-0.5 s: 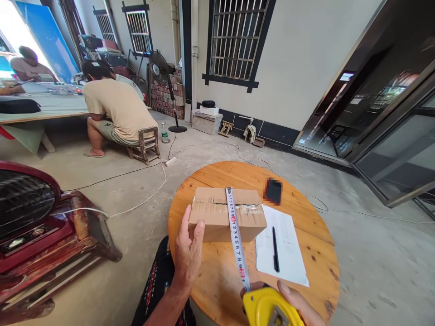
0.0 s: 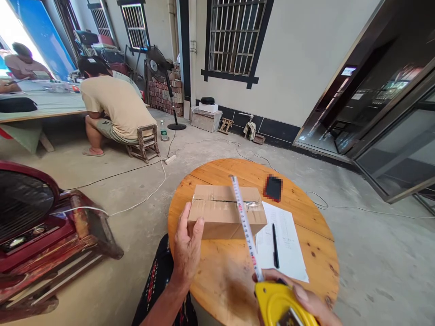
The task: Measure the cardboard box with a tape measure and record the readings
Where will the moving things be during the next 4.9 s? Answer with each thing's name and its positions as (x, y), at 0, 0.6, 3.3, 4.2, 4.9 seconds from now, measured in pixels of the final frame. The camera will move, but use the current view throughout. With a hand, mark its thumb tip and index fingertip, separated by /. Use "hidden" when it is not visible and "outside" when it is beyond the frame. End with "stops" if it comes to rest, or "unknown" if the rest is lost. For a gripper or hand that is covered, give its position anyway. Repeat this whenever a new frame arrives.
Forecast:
brown cardboard box: (226, 212) (223, 212) (226, 225) (224, 226) (207, 200)
yellow tape measure: (284, 307) (275, 243) outside (210, 190) (210, 190)
left hand: (199, 218)/(189, 203) (192, 220)/(192, 211) (207, 269)/(209, 255) (196, 255)/(186, 235) (184, 232)/(170, 216)
right hand: (291, 282)/(259, 279) (281, 227)/(268, 221) outside/(263, 276) (251, 226)/(254, 210) (266, 237)/(260, 232)

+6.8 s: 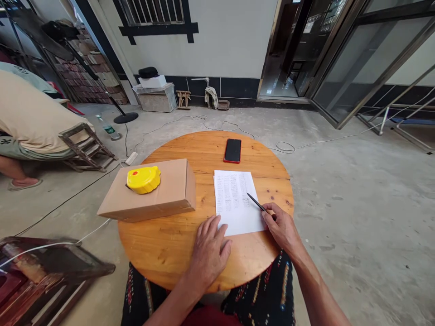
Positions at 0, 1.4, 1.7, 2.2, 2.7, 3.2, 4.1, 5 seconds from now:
black pen: (261, 206) (299, 222) (280, 216) (278, 216) (263, 224) (257, 220) stops
left hand: (225, 239)/(228, 228) (229, 242)/(237, 237) (229, 242)/(237, 236) (230, 242)/(238, 236) (231, 246)/(238, 236) (228, 242)/(237, 234) stops
right hand: (264, 211)/(261, 211) (305, 218)/(290, 215) (287, 206)/(277, 214) (288, 206)/(277, 214) (248, 216)/(246, 216) (240, 216)/(238, 222) stops

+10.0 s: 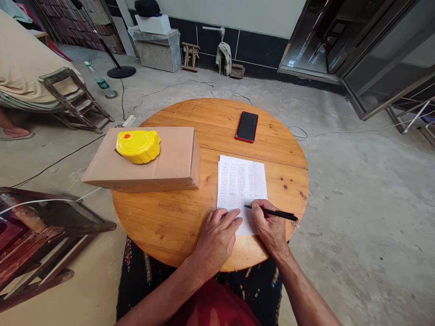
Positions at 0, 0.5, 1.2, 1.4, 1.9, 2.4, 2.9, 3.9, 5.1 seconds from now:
brown cardboard box: (144, 159) (144, 159) (144, 159) (144, 159) (144, 159) (144, 159) (144, 159) (144, 167) (178, 207)
yellow tape measure: (139, 146) (139, 146) (139, 146) (139, 146) (139, 146) (139, 146) (139, 146) (143, 146) outside
black pen: (272, 212) (271, 212) (281, 214) (278, 212) (252, 196) (257, 193) stops
left hand: (232, 228)/(243, 220) (232, 228)/(243, 220) (232, 228)/(243, 221) (232, 228)/(244, 221) (234, 231)/(242, 226) (229, 232)/(238, 227) (235, 229)/(244, 223) (95, 163)/(104, 150) outside
right hand: (255, 205)/(250, 208) (255, 205)/(250, 208) (263, 202)/(257, 204) (263, 201)/(260, 195) (260, 192)/(247, 183) (282, 227)/(278, 214) (287, 227)/(282, 214) (128, 160)/(142, 129) outside

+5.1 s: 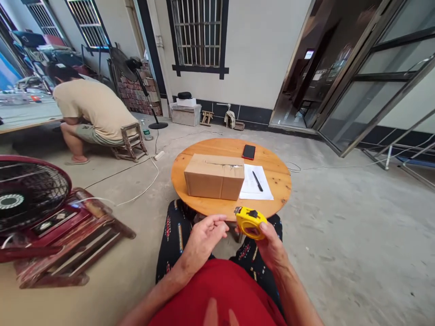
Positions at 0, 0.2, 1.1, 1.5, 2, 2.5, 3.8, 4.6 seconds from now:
yellow tape measure: (251, 223) (246, 242) (263, 257) (262, 193) (249, 149) (247, 152) (253, 154) (258, 155)
left hand: (224, 223)/(227, 218) (232, 236)/(233, 233) (195, 237)/(197, 226) (186, 178)/(187, 175) (193, 148)/(191, 150) (195, 152)/(195, 155) (199, 155)/(200, 155) (200, 154)/(199, 156)
right hand: (259, 222)/(244, 215) (251, 249)/(237, 235) (271, 252)/(257, 250) (267, 187)/(259, 191) (250, 143)/(248, 149) (245, 145)/(244, 154) (252, 148)/(249, 155) (259, 152)/(249, 157)

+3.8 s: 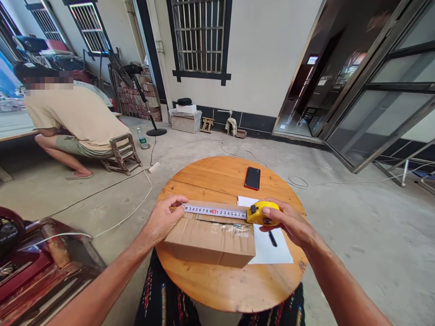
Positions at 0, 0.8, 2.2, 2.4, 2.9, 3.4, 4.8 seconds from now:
brown cardboard box: (211, 234) (211, 234) (219, 235) (221, 235) (219, 235) (222, 234) (218, 232)
yellow tape measure: (263, 214) (270, 217) (269, 216) (270, 217) (271, 218) (269, 216) (278, 213)
left hand: (184, 207)/(188, 203) (186, 206)/(186, 203) (191, 250)/(195, 237) (196, 249)/(200, 238) (196, 248)/(201, 239) (196, 246)/(201, 236) (198, 244)/(199, 234)
right hand: (262, 209)/(255, 211) (272, 217)/(257, 216) (270, 217)/(251, 216) (269, 218)/(252, 216) (275, 225)/(253, 219) (269, 224)/(251, 218) (284, 221)/(261, 215)

